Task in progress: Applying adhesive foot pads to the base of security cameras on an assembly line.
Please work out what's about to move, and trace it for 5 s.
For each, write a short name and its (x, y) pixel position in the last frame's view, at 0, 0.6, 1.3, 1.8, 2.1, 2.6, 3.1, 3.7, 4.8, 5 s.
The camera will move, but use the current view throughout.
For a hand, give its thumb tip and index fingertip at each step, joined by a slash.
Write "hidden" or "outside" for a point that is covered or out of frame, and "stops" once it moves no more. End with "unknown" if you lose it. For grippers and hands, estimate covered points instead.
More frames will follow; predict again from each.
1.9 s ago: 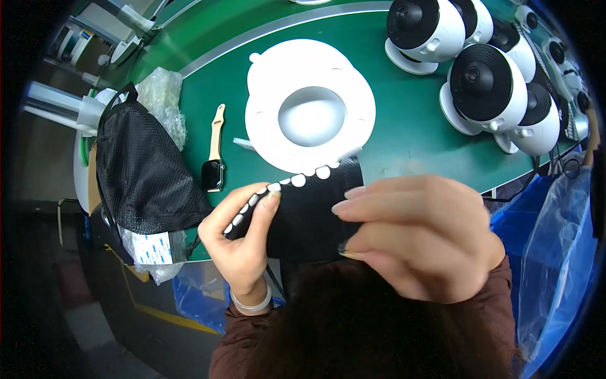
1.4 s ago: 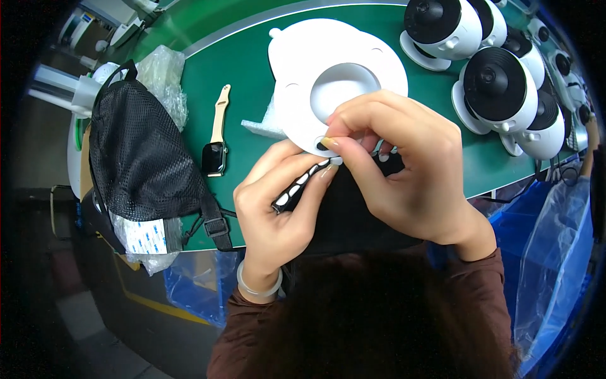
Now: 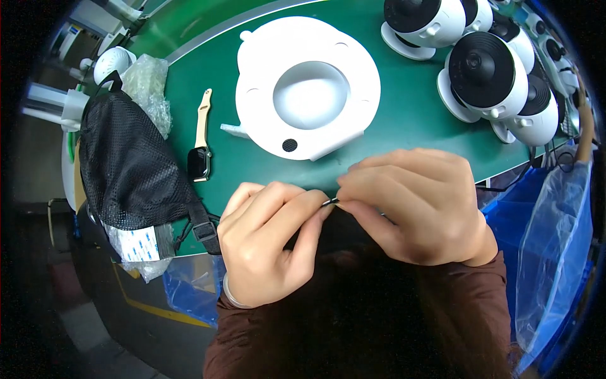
black sheet of adhesive pads: (339, 227) (331, 210) (338, 205) (339, 207) (338, 208) (350, 234) (368, 232) (368, 240) (330, 229) (333, 211)
round black foot pad: (335, 201) (385, 133) (363, 108) (363, 108) (364, 109) (358, 118) stops
round black foot pad: hidden hidden hidden hidden hidden hidden hidden (349, 212) (333, 258) (373, 59)
left hand: (315, 209)/(316, 201) (306, 186)/(304, 177) (307, 169)/(304, 159) (305, 171)/(303, 161) (304, 170)/(303, 163) (295, 218)/(293, 206) (326, 224)/(324, 211) (323, 217)/(333, 204) (290, 197)/(290, 186) (265, 181)/(263, 168)
right hand: (362, 204)/(360, 193) (400, 138)/(402, 130) (375, 106)/(380, 98) (372, 107)/(379, 98) (374, 108)/(384, 89) (386, 192)/(380, 137) (395, 206)/(422, 149) (371, 216)/(375, 199) (370, 217)/(375, 206) (396, 63)/(393, 51)

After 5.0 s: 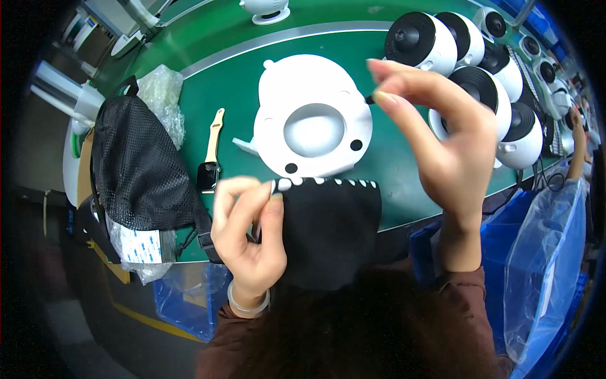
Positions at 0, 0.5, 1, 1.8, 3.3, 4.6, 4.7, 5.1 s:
white camera with round base: (312, 117) (308, 117) (306, 116) (305, 121) (264, 119) (167, 15) (171, 9) outside
black sheet of adhesive pads: (329, 227) (328, 226) (331, 226) (331, 228) (315, 231) (308, 235) (313, 233) (317, 226)
round black foot pad: (370, 99) (348, 104) (354, 102) (352, 99) hidden hidden hidden hidden
left hand: (272, 198)/(271, 186) (282, 186)/(280, 172) (287, 187)/(284, 172) (285, 189)/(281, 175) (287, 184)/(279, 172) (271, 215)/(269, 213) (272, 220)/(274, 217) (277, 228)/(277, 224)
right hand: (388, 104)/(387, 93) (362, 97)/(366, 96) (363, 99)/(371, 95) (356, 101)/(347, 91) (305, 119)/(308, 114) outside outside (292, 12)/(292, 9)

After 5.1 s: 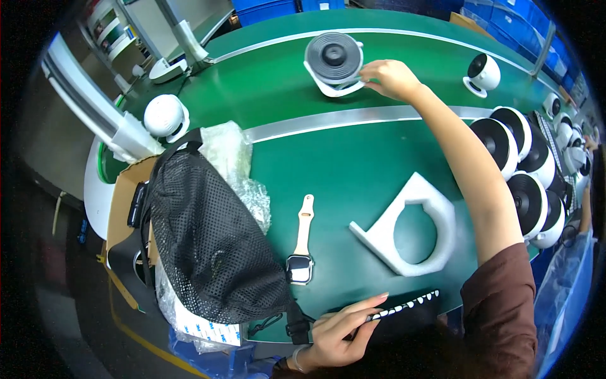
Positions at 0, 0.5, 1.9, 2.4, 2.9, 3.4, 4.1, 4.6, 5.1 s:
white camera with round base: (334, 63) (388, 71) (388, 71) (388, 71) hidden hidden hidden hidden hidden
white camera with round base: (166, 117) (166, 117) (203, 89) (379, 138) (433, 237) (434, 239) (434, 239) (442, 239) (442, 241)
black sheet of adhesive pads: (405, 315) (403, 319) hidden (400, 317) (409, 320) (426, 332) (419, 315) (424, 315) (424, 317)
white foam holder: (409, 227) (409, 227) (409, 227) (409, 227) (409, 227) (409, 227) (409, 227) (370, 233) (381, 253)
round black foot pad: hidden hidden hidden hidden hidden (429, 309) (429, 273) (420, 272) (420, 273)
left hand: (369, 316)/(371, 314) (367, 312)/(365, 307) (372, 339)/(377, 327) (366, 310)/(361, 309) (363, 312)/(368, 293) (401, 316)/(403, 306) (400, 291)/(404, 283) (410, 287)/(418, 279) (411, 289)/(420, 281)
right hand: (365, 84)/(365, 80) (384, 101)/(385, 99) (220, 119)/(214, 105) (346, 65)/(345, 64) (429, 219)/(435, 193) (436, 313)/(440, 303) (447, 270)/(450, 265) (438, 266)/(440, 264) (438, 267)/(441, 267)

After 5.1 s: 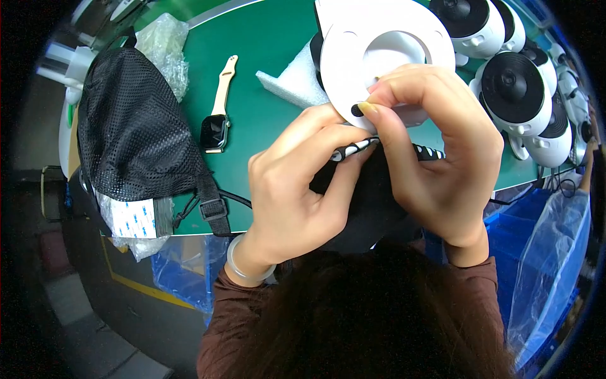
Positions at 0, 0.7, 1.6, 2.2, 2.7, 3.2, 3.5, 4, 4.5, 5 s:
black sheet of adhesive pads: (377, 197) (367, 219) (355, 194) (384, 180) (378, 186) (373, 212) (376, 205) (373, 213) (373, 184) (374, 177)
round black foot pad: hidden hidden (388, 213) (430, 101) (422, 99) (425, 95) stops
round black foot pad: hidden hidden hidden hidden hidden hidden hidden (392, 183) (452, 41) (430, 40)
left hand: (353, 149)/(363, 130) (336, 211)/(341, 181) (328, 181)/(329, 165) (347, 153)/(353, 135) (340, 160)/(341, 144) (321, 204)/(333, 178) (325, 199)/(346, 177) (335, 196)/(348, 176) (331, 157)/(338, 135) (342, 154)/(348, 132)
right hand: (391, 110)/(393, 103) (401, 193)/(406, 162) (414, 188)/(416, 189) (441, 100)/(445, 96) (440, 94)/(444, 66) (411, 191)/(417, 171) (410, 189)/(416, 171) (414, 188)/(419, 180) (457, 47)/(457, 41) (441, 42)/(438, 39)

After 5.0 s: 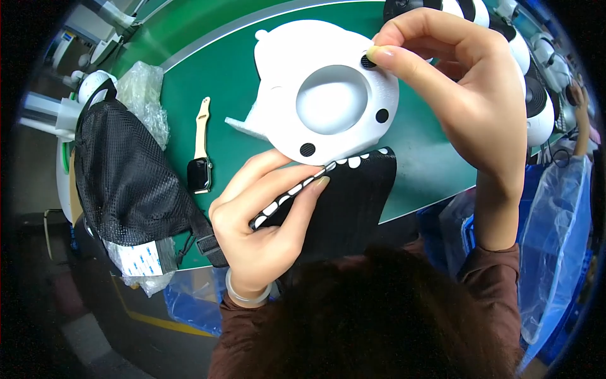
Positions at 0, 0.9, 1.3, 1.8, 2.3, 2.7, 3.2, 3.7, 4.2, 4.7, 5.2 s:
white camera with round base: (327, 91) (329, 91) (326, 93) (326, 93) (326, 93) (326, 93) (311, 87) (313, 90) (358, 27) (140, 26) (172, 23)
black sheet of adhesive pads: (343, 201) (332, 211) (327, 216) (335, 230) (325, 219) (326, 214) (334, 215) (333, 218) (321, 216) (321, 226) (300, 242)
white foam holder: (246, 125) (246, 125) (246, 125) (246, 125) (246, 125) (246, 125) (254, 122) (317, 104) stops
round black foot pad: (308, 150) (308, 150) (308, 150) (308, 150) (308, 150) (308, 150) (308, 150) (308, 150) (329, 45) hidden hidden
round black foot pad: hidden hidden hidden hidden (358, 178) (369, 150) (285, 101) (285, 97) outside hidden hidden
right hand: (382, 59)/(382, 53) (387, 52)/(392, 50) (405, 147)/(393, 105) (386, 194)/(384, 176) (380, 176)/(377, 167) (378, 143)/(383, 132) (310, 85)/(314, 80) (311, 79)/(317, 56) outside (129, 49)/(128, 36) (197, 33)/(200, 34)

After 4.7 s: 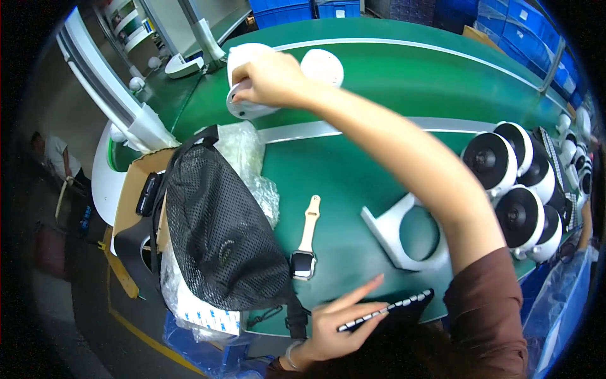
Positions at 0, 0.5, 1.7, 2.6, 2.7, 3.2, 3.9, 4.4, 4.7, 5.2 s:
white camera with round base: (254, 81) (270, 84) (270, 84) (270, 84) (270, 84) (270, 84) (270, 84) (270, 84) hidden hidden
white camera with round base: (322, 68) (322, 68) (448, 162) (421, 218) (421, 218) (421, 218) (421, 218) (422, 226) stops
black sheet of adhesive pads: (398, 317) (385, 327) (397, 314) (424, 316) (430, 315) (428, 323) (406, 318) (422, 311) stops
round black foot pad: hidden hidden hidden hidden hidden hidden (422, 339) (428, 270) (419, 272) (414, 267)
left hand: (380, 313)/(382, 304) (384, 325)/(388, 315) (376, 307)/(377, 297) (416, 311)/(410, 289) (417, 311)/(412, 289) (403, 312)/(409, 307) (384, 300)/(385, 299) (405, 286)/(409, 278) (405, 285)/(412, 274) (391, 295)/(396, 286)
right hand: (242, 103)/(242, 87) (293, 107)/(294, 108) (431, 102)/(429, 111) (445, 303)/(455, 283) (450, 299)/(459, 281) (432, 311)/(444, 297) (435, 325)/(441, 322) (437, 262)/(439, 257) (432, 264)/(434, 261) (438, 267)/(443, 258)

